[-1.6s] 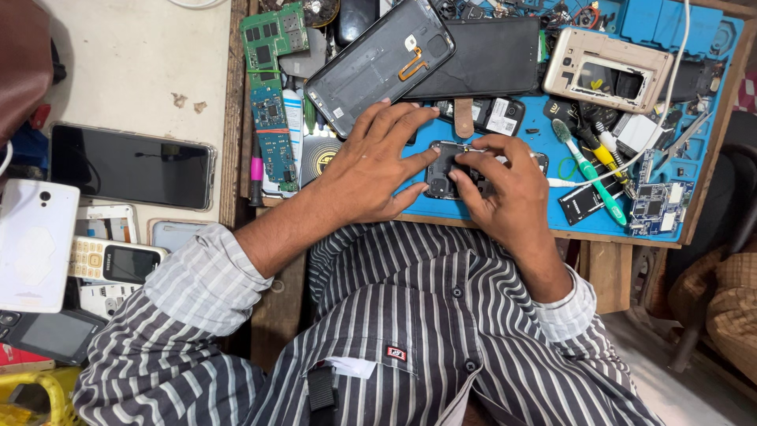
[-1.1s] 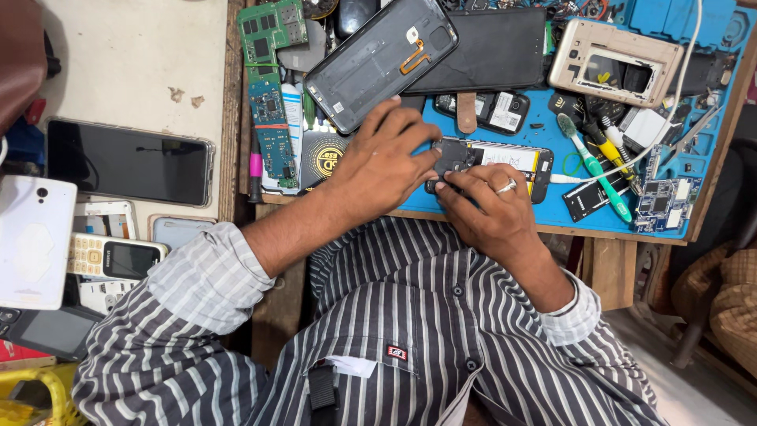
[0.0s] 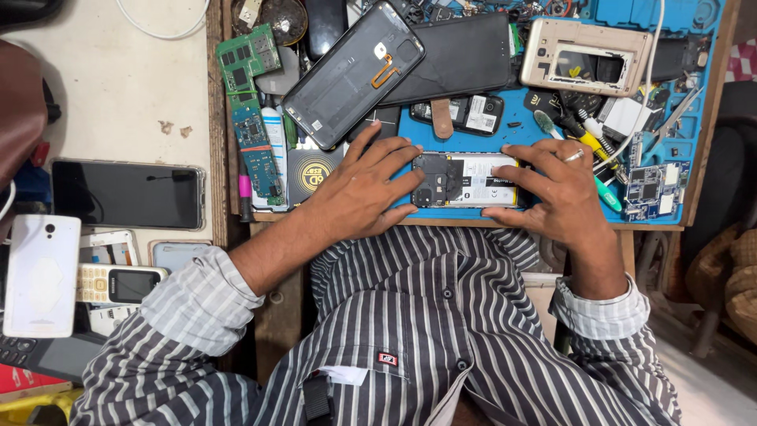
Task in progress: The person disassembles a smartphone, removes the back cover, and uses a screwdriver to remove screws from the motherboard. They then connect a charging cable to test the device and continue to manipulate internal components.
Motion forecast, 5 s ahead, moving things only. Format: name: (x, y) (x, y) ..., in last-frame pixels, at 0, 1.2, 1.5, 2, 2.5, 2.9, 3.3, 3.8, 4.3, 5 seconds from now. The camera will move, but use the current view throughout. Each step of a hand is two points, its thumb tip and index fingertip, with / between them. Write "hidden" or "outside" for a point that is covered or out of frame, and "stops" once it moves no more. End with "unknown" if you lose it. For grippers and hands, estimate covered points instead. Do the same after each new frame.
yellow and black screwdriver: (590, 143) (590, 143) (590, 143) (590, 143) (601, 136) (689, 109) (661, 105) (697, 105) (731, 137) (629, 116)
right hand: (488, 212)/(499, 171) (445, 208)/(446, 175) (438, 207)/(441, 172) (615, 160)/(618, 150) (613, 159)/(625, 154) (677, 133)/(664, 137) (654, 149)/(659, 120) (687, 146)/(682, 116) (742, 175)/(741, 147) (585, 128)/(606, 112)

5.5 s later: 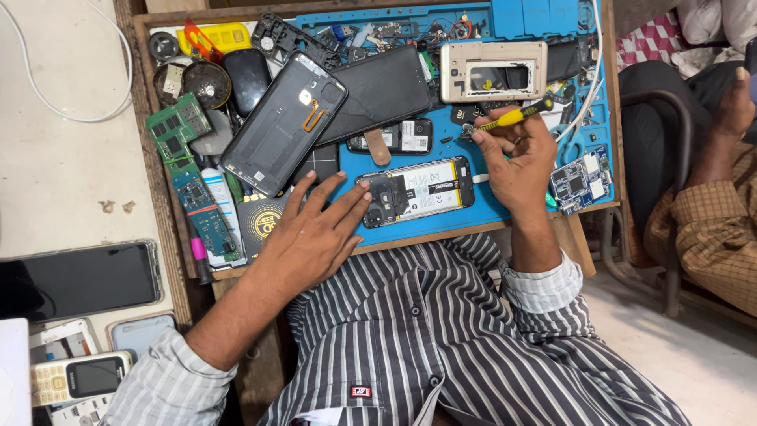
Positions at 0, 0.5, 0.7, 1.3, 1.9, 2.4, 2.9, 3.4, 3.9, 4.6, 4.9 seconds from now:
yellow and black screwdriver: (510, 118) (542, 123) (494, 139) (456, 155) (460, 180) (460, 179) (462, 185) (469, 183) (441, 176) (435, 175) (430, 176)
left hand: (360, 240)/(365, 197) (367, 241)/(374, 200) (379, 224)/(376, 194) (382, 207)/(375, 195) (377, 205)/(376, 194) (376, 205)/(376, 195) (375, 203)/(374, 195) (373, 203)/(377, 190) (358, 221)/(361, 210) (370, 232)/(369, 223) (370, 231)/(370, 222)
right hand: (480, 133)/(494, 113) (497, 139)/(519, 122) (457, 159)/(471, 143) (418, 177)/(433, 158) (414, 194)/(434, 174) (416, 192)/(435, 172) (415, 197)/(440, 177) (424, 195)/(446, 172) (415, 185)/(456, 159) (411, 185)/(465, 159) (407, 185)/(457, 163)

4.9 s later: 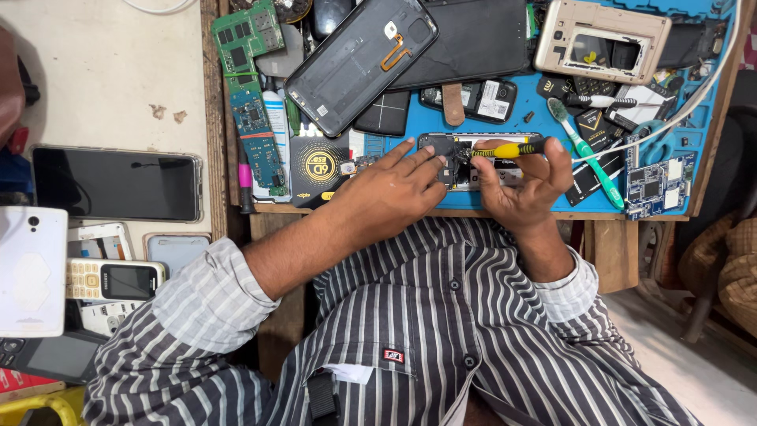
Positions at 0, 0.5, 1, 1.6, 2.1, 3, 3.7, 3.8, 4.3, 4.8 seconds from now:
yellow and black screwdriver: (507, 150) (477, 165) (486, 161) (498, 157) (508, 154) (519, 171) (512, 141) (510, 140) (498, 133) (497, 124)
left hand: (426, 197)/(428, 187) (423, 195)/(433, 184) (427, 192)/(440, 180) (428, 180)/(440, 167) (440, 176)/(436, 161) (438, 183)/(435, 173) (432, 207)/(433, 158) (432, 209)/(433, 156) (426, 207)/(442, 154) (423, 195)/(438, 150)
right hand: (476, 156)/(550, 141) (460, 176)/(496, 154) (451, 194)/(478, 176) (474, 173)/(521, 144) (475, 172)/(525, 151) (501, 186)/(573, 172) (496, 146)/(556, 144) (493, 149)/(551, 145) (461, 149)/(527, 119) (460, 137)/(515, 104)

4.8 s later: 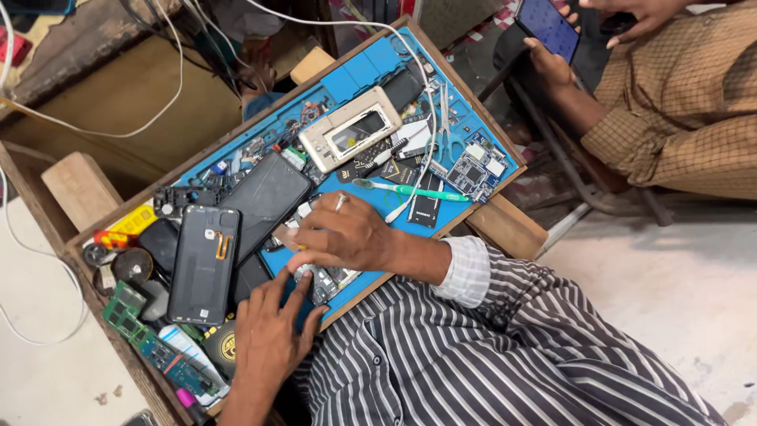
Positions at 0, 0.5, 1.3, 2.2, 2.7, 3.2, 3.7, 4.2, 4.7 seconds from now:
yellow and black screwdriver: (300, 246) (292, 240) hidden (594, 57) (587, 53) (577, 51) (589, 35) (568, 31) (557, 37)
left hand: (321, 310)/(305, 275) (319, 309)/(300, 274) (315, 306)/(294, 271) (303, 295)/(284, 259) (300, 294)/(280, 259) (296, 293)/(279, 260) (291, 294)/(274, 260) stops
right hand: (292, 268)/(289, 234) (287, 263)/(283, 227) (285, 269)/(270, 240) (586, 64)/(616, 10) (579, 60)/(611, 5) (568, 59)/(597, 1) (577, 42)/outside (559, 33)/outside (553, 35)/(551, 6)

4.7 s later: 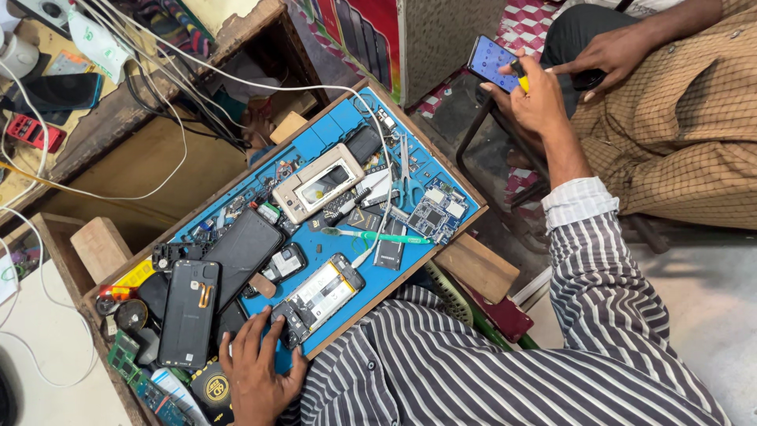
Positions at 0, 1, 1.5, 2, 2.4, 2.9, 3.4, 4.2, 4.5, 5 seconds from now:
yellow and black screwdriver: (524, 83) (557, 82) (558, 85) (553, 85) (552, 85) (555, 84) (551, 85) (550, 121) (505, 142) (416, 190)
left hand: (297, 349)/(280, 319) (295, 349)/(277, 318) (294, 350)/(276, 319) (294, 349)/(277, 320) (295, 349)/(277, 319) (292, 349)/(275, 319) (293, 349)/(276, 317) (296, 350)/(278, 320) (305, 358)/(287, 327) (310, 364)/(290, 331)
right hand: (520, 82)/(512, 59) (555, 86)/(558, 62) (555, 89)/(556, 63) (551, 89)/(551, 65) (549, 89)/(548, 64) (552, 89)/(552, 69) (547, 88)/(547, 68) (539, 116)/(538, 108) (506, 149)/(489, 131) (422, 202)/(408, 180)

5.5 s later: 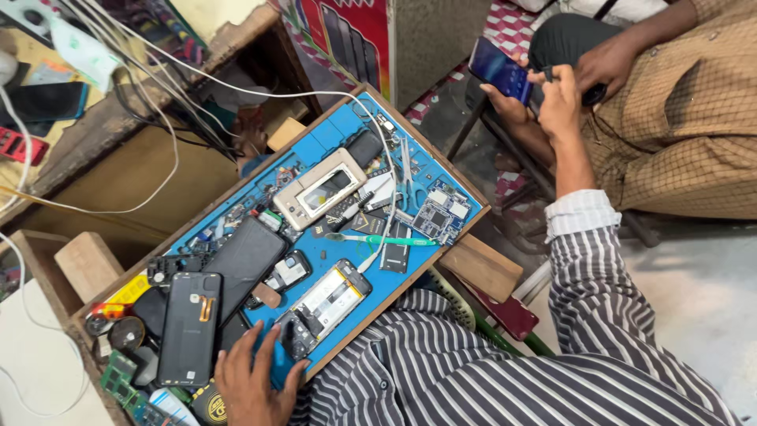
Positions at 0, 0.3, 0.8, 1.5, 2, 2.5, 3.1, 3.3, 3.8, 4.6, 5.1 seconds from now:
yellow and black screwdriver: (509, 124) (551, 93) (549, 93) (545, 77) (546, 87) (531, 83) (531, 79) (543, 80) (553, 76) (551, 76) (411, 199)
left hand: (306, 364)/(275, 328) (306, 364)/(268, 331) (307, 367)/(263, 333) (309, 360)/(272, 330) (303, 362)/(268, 333) (303, 361)/(267, 332) (303, 361)/(266, 332) (304, 360)/(265, 332) (309, 361)/(271, 330) (308, 361)/(270, 330) (321, 368)/(291, 324)
right hand: (550, 81)/(544, 76) (542, 87)/(544, 77) (544, 96)/(560, 54) (535, 81)/(547, 29) (540, 90)/(549, 42) (526, 86)/(535, 40) (526, 82)/(531, 35) (537, 84)/(546, 37) (548, 81)/(560, 30) (547, 80)/(557, 35) (411, 209)/(385, 201)

